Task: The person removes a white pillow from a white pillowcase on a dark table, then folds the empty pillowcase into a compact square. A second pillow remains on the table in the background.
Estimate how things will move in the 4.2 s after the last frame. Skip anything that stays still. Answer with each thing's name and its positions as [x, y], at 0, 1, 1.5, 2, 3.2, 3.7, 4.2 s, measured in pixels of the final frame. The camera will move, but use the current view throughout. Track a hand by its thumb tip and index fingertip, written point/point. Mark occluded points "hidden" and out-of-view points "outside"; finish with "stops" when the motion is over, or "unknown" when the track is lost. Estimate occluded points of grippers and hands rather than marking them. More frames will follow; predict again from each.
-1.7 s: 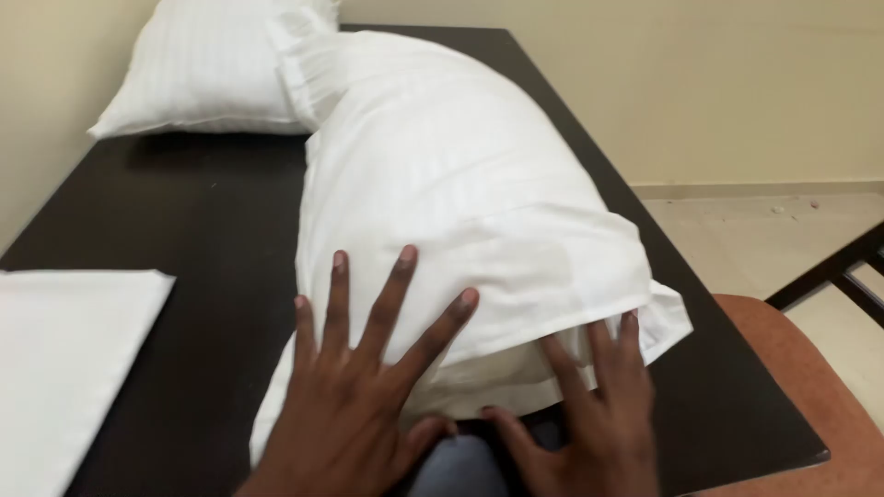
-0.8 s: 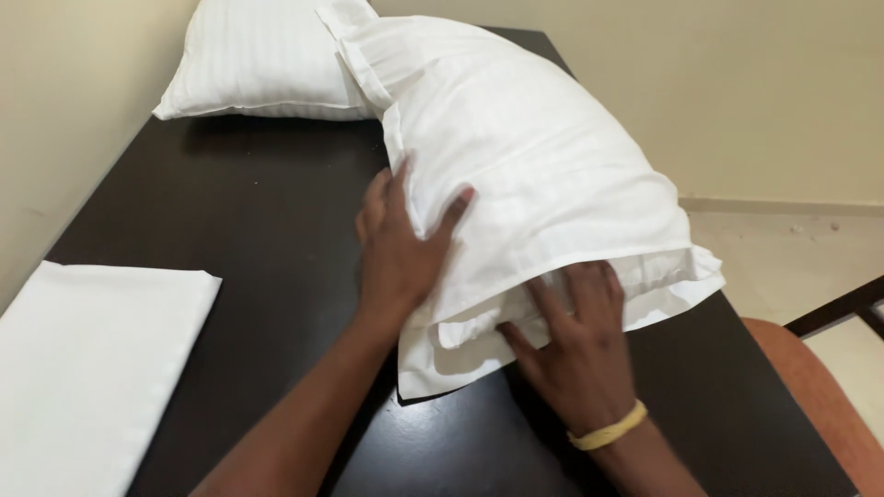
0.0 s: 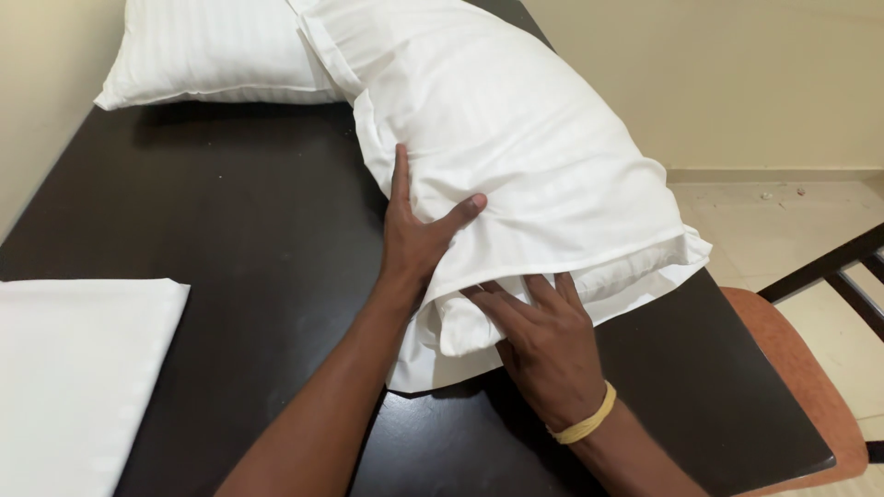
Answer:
white pillowcase: [511, 159] [502, 125] [505, 131] [472, 125] [532, 144] [521, 136] [538, 143]
white striped pillow: [518, 297] [547, 308] [563, 336] [563, 351] [599, 287] [590, 297] [586, 325]
left hand: [484, 203]/[403, 147] [598, 224]/[559, 152] [774, 295]/[698, 247] [709, 298]/[671, 230] [485, 124]/[380, 162] [463, 136]/[369, 155] [474, 136]/[351, 100]
right hand: [504, 329]/[468, 283] [582, 337]/[584, 274] [609, 354]/[617, 289] [620, 353]/[609, 303] [557, 328]/[520, 275] [570, 349]/[524, 308] [668, 368]/[719, 309]

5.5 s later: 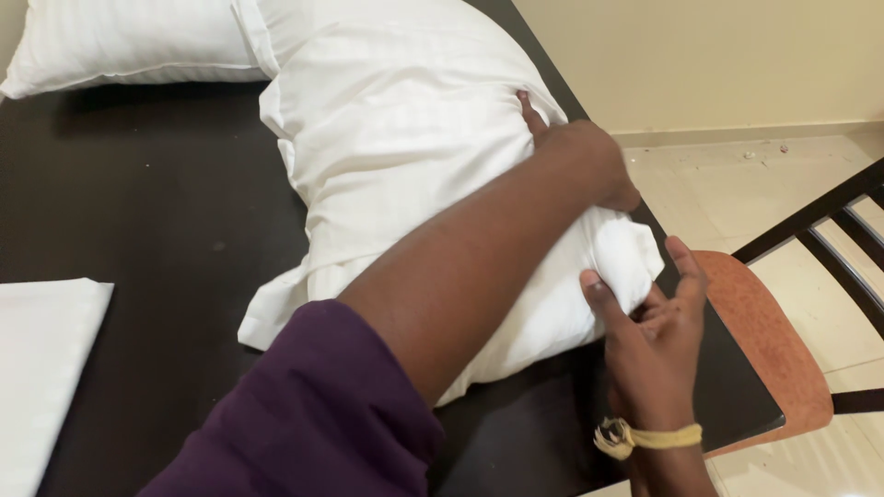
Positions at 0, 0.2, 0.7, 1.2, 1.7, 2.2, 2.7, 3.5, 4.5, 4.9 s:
white pillowcase: [414, 124] [412, 99] [417, 112] [445, 110] [461, 120] [447, 116] [458, 139] [425, 114] [396, 93] [422, 81]
white striped pillow: [539, 311] [512, 304] [453, 286] [464, 293] [465, 317] [452, 319] [466, 332] [479, 326] [486, 282] [459, 241]
left hand: [619, 211]/[596, 179] [644, 202]/[632, 94] [315, 88]/[335, 133] [360, 94]/[368, 121] [367, 109]/[372, 122] [358, 49]/[360, 78] [358, 79]/[288, 102] [675, 219]/[618, 181] [588, 160]/[557, 96] [340, 113]/[295, 142]
right hand: [590, 280]/[670, 239] [600, 294]/[708, 259] [429, 371]/[421, 266] [466, 353]/[412, 300] [487, 391]/[433, 350] [459, 381]/[430, 315] [463, 431]/[457, 339] [512, 294]/[598, 219] [568, 300]/[606, 245] [421, 372]/[404, 244]

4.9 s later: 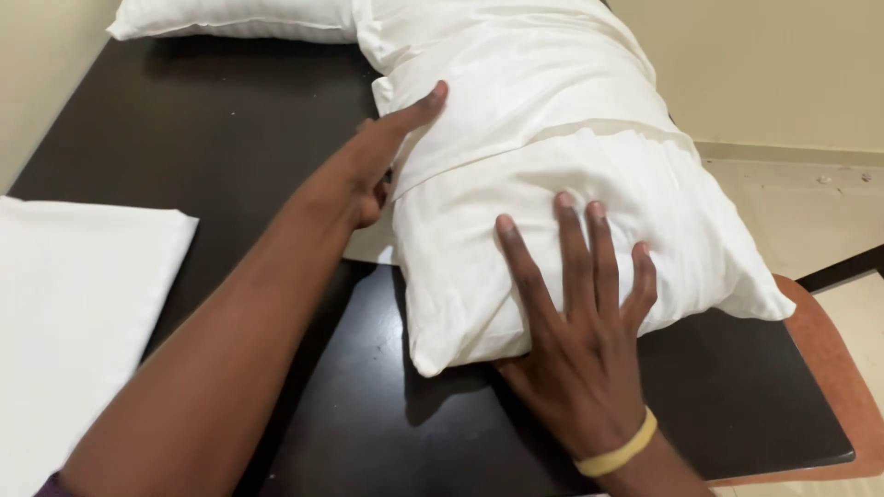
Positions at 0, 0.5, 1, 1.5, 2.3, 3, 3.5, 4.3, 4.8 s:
white pillowcase: [518, 69] [516, 72] [536, 94] [495, 89] [491, 89] [514, 63] [513, 53] [518, 53] [523, 43]
white striped pillow: [552, 228] [552, 243] [573, 284] [548, 321] [555, 310] [565, 260] [560, 251] [572, 266] [573, 253]
left hand: [439, 93]/[379, 120] [459, 67]/[451, 98] [465, 101]/[459, 116] [687, 250]/[683, 198] [693, 231]/[635, 169] [458, 99]/[379, 122] [480, 69]/[379, 117] [473, 89]/[371, 101] [483, 86]/[358, 65]
right hand: [490, 354]/[503, 223] [541, 332]/[483, 265] [533, 396]/[497, 334] [610, 394]/[606, 278] [619, 397]/[618, 302] [546, 417]/[520, 320] [555, 396]/[500, 308] [567, 397]/[523, 336] [620, 411]/[608, 313]

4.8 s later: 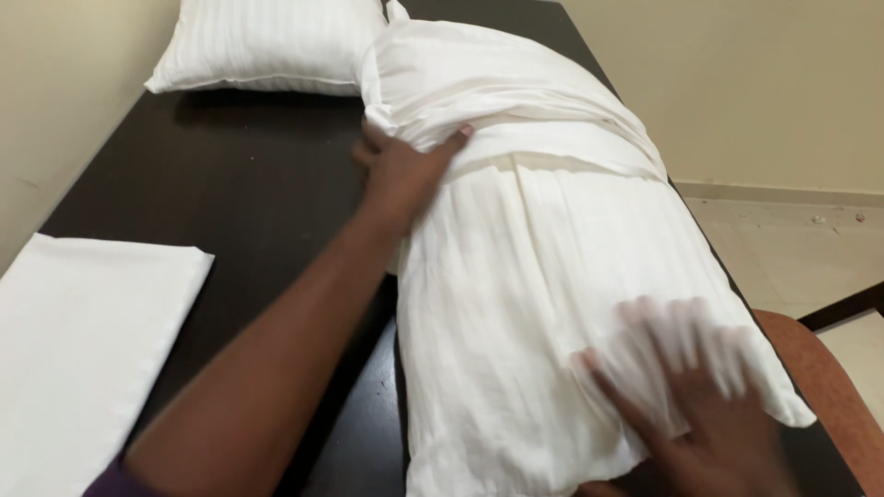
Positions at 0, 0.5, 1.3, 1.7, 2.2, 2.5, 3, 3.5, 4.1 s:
white pillowcase: [504, 97] [490, 97] [488, 96] [514, 86] [497, 99] [487, 101] [498, 107] [419, 106] [239, 231]
white striped pillow: [552, 283] [544, 340] [559, 325] [542, 287] [550, 280] [541, 278] [557, 292] [541, 264] [513, 269]
left hand: [470, 133]/[358, 117] [747, 283]/[671, 226] [758, 208]/[706, 126] [508, 100]/[467, 89] [437, 146]/[448, 168] [454, 159]/[480, 171] [447, 173]/[476, 180] [405, 188]/[427, 175] [439, 394]/[439, 380]
right hand: [604, 432]/[585, 338] [644, 437]/[639, 313] [612, 441]/[629, 312] [626, 434]/[646, 345] [550, 431]/[571, 314] [636, 380]/[571, 327] [652, 403]/[583, 363] [676, 430]/[618, 357] [552, 205]/[574, 158]

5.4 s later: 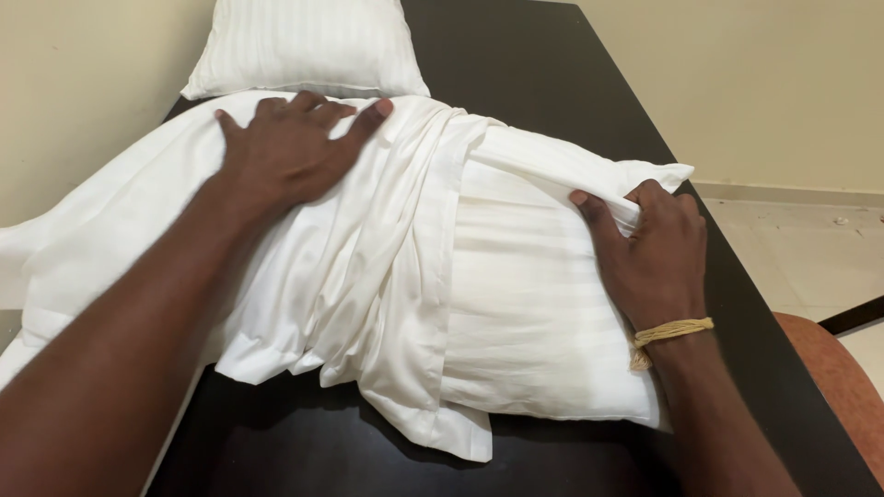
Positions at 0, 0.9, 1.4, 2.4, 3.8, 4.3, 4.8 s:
white pillowcase: [283, 248] [327, 259] [343, 261] [426, 287] [449, 230] [434, 220] [427, 239]
white striped pillow: [532, 276] [576, 294] [576, 297] [705, 316] [753, 284] [765, 275] [768, 287]
left hand: [384, 117]/[348, 109] [367, 98]/[327, 116] [341, 117]/[300, 105] [382, 157]/[330, 139] [278, 209]/[265, 175] [231, 193]/[223, 159] [327, 66]/[307, 87]
right hand: [576, 203]/[621, 223] [516, 164]/[564, 136] [517, 182]/[573, 159] [651, 207]/[687, 161] [621, 227]/[652, 159] [621, 215]/[651, 149] [623, 139]/[640, 116]

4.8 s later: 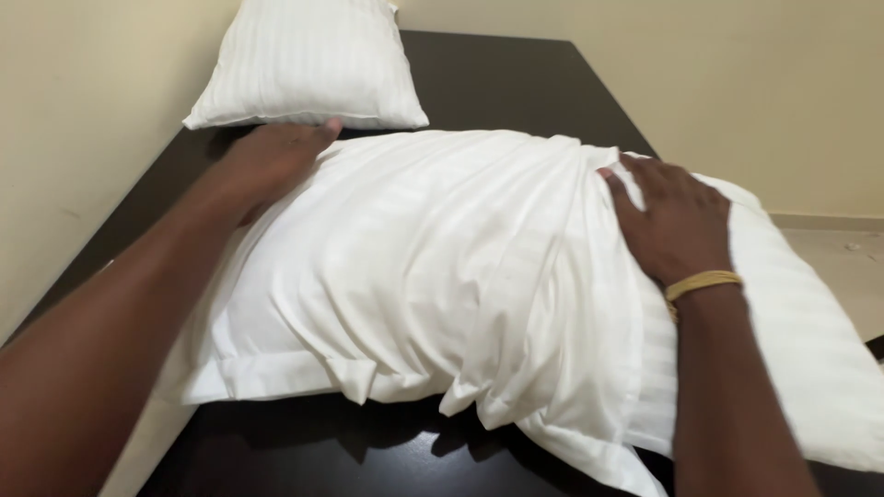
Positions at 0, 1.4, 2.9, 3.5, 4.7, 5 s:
white pillowcase: [428, 276] [405, 279] [429, 254] [435, 251] [434, 267] [440, 267]
white striped pillow: [760, 318] [756, 319] [760, 305] [760, 302] [779, 309] [783, 311]
left hand: [334, 123]/[316, 140] [270, 149]/[258, 153] [284, 239]/[265, 207] [237, 221]/[233, 227] [221, 242]/[222, 246] [206, 231]/[215, 218]
right hand: [608, 180]/[624, 158] [634, 169]/[644, 182] [619, 201]/[615, 192] [645, 180]/[644, 165] [649, 191]/[656, 171] [659, 167]/[662, 180]

